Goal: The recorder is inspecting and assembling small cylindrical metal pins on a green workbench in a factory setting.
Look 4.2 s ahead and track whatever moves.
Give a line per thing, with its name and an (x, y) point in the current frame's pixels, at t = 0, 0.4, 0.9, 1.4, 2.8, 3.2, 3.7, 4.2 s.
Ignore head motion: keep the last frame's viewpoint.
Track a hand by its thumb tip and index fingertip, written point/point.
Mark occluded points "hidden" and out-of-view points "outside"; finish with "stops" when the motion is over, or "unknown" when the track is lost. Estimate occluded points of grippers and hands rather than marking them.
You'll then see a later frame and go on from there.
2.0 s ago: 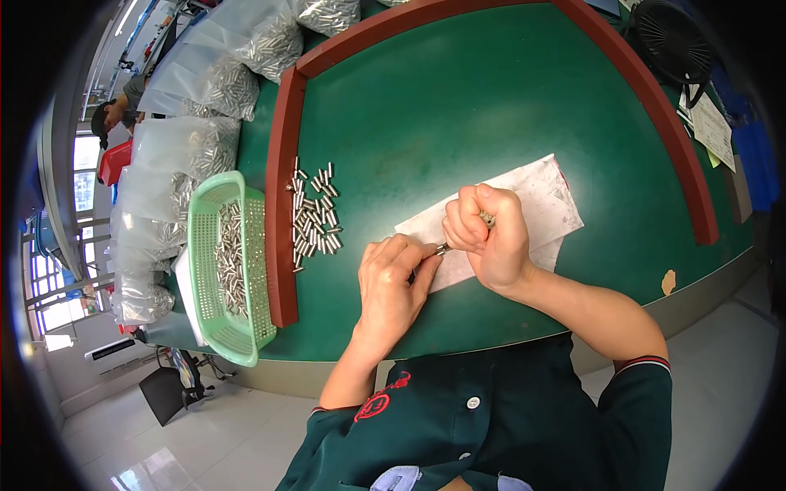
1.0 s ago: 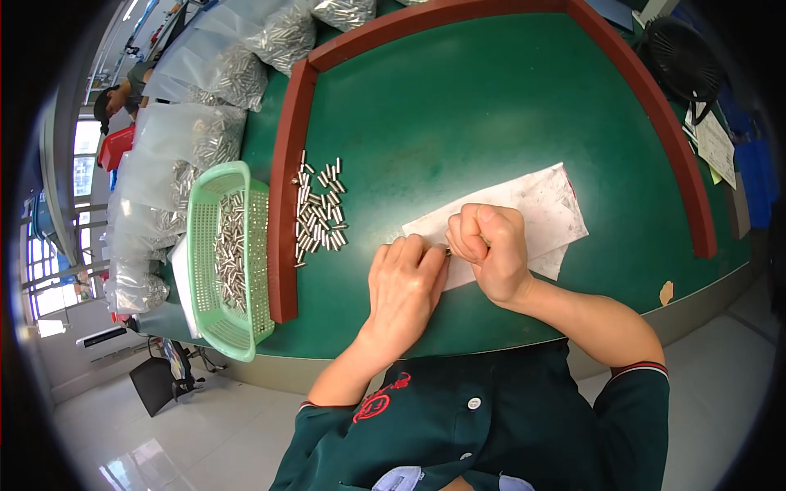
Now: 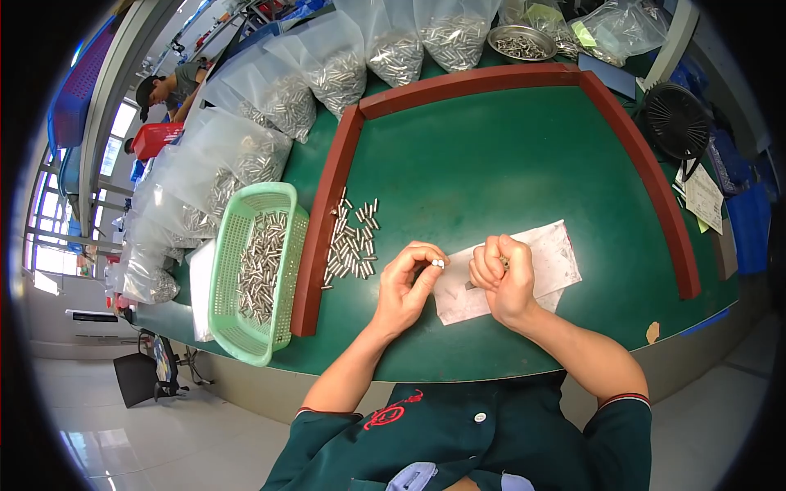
left hand: (437, 268)/(437, 263) (426, 255)/(441, 250) (372, 235)/(376, 253) (375, 223)/(360, 228) (450, 301)/(443, 296) stops

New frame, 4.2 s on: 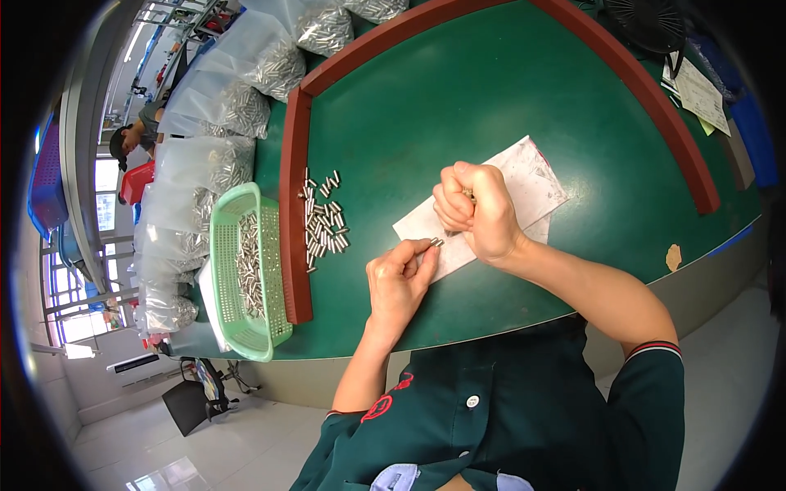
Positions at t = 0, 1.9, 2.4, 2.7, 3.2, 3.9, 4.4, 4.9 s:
hand scraper tool with flat blade: (464, 207) (450, 214) (440, 229) (444, 220) (453, 217) (458, 212) stops
small cylindrical metal pins: (435, 242) (436, 245) (432, 244) (432, 236) (407, 217) (397, 212) (299, 224) hidden
left hand: (429, 253)/(422, 248) (429, 256)/(424, 249) (431, 250)/(421, 252) (423, 244)/(418, 241) (404, 223)/(401, 214) (386, 210)/(406, 216) (296, 230)/(306, 224) (243, 259)/(234, 253)
right hand: (453, 163)/(470, 208) (441, 177)/(462, 220) (433, 194)/(453, 228) (436, 187)/(457, 224) (442, 179)/(462, 220) (452, 173)/(469, 213) stops

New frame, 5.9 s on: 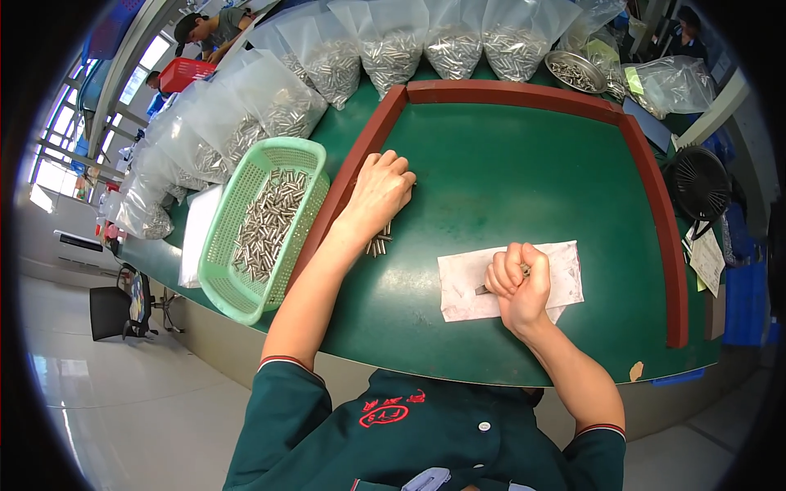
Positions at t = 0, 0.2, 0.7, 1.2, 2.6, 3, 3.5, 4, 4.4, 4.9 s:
small cylindrical metal pins: hidden hidden (463, 282) (465, 285) hidden (466, 287) (466, 282) (446, 264) hidden hidden
left hand: (403, 188)/(400, 189) (411, 192)/(408, 188) (456, 292)/(459, 280) (454, 291)/(456, 284) unknown

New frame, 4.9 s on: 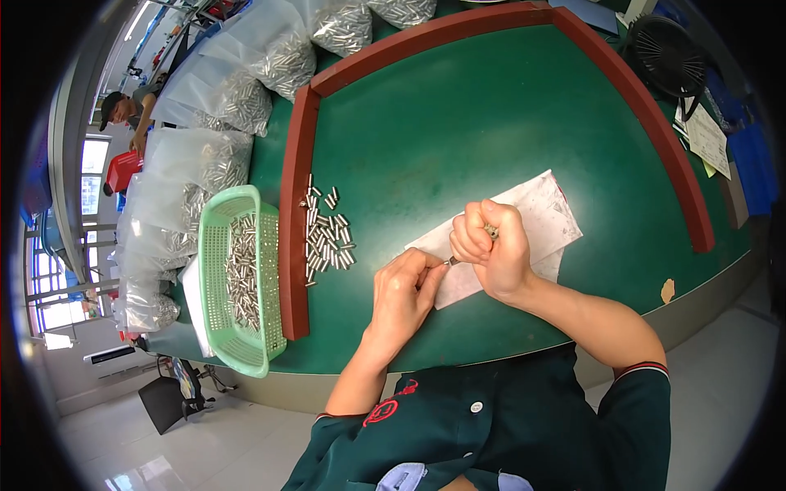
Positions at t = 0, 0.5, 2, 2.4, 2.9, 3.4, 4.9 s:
small cylindrical metal pin: (445, 264) (443, 264) (395, 245) hidden hidden hidden hidden
left hand: (440, 268)/(434, 268) (439, 272)/(427, 272) (389, 239)/(411, 236) (336, 231)/(337, 229) (326, 203)/(320, 201) (337, 192)/(332, 193) (442, 269)/(436, 269)

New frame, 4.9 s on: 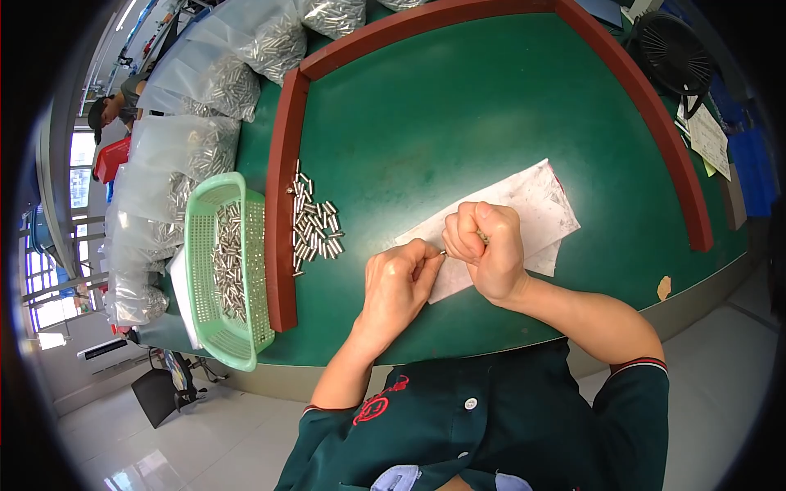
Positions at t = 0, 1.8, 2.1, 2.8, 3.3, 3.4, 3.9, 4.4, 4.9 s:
hand scraper tool with flat blade: (470, 243) (476, 236) (475, 235) (474, 236) (483, 232) (477, 237) (475, 238) (458, 247) (469, 245)
small cylindrical metal pin: hidden hidden hidden hidden (434, 259) (438, 259) (440, 258) (436, 261) (399, 243)
left hand: (434, 261)/(428, 261) (331, 216)/(330, 220) (328, 207)/(323, 204) (332, 201)/(324, 204) (433, 268)/(425, 263) (432, 267)/(425, 265) (430, 266)/(424, 268) (431, 267)/(423, 269) (389, 249)/(397, 254)
right hand: (476, 203)/(480, 249) (481, 192)/(491, 237) (480, 192)/(490, 238) (475, 193)/(485, 239) (487, 190)/(494, 237) (478, 196)/(488, 242) (474, 198)/(486, 244) (463, 216)/(473, 260) (469, 207)/(483, 250)

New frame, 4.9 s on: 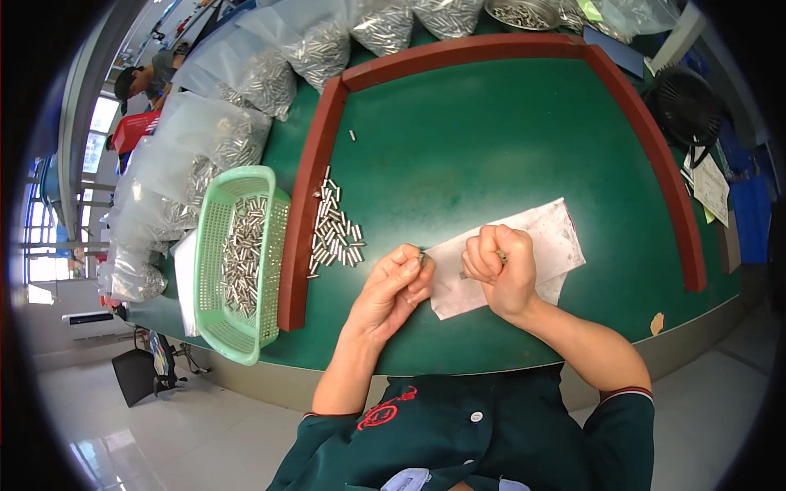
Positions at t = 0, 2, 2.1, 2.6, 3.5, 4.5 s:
small cylindrical metal pin: hidden (442, 278) (447, 276) (448, 276) (442, 276) (407, 246)
left hand: (412, 259)/(418, 265) (433, 285)/(430, 277) (435, 282)/(432, 276) (437, 282)/(433, 279) (441, 283)/(432, 276) (402, 244)/(417, 237)

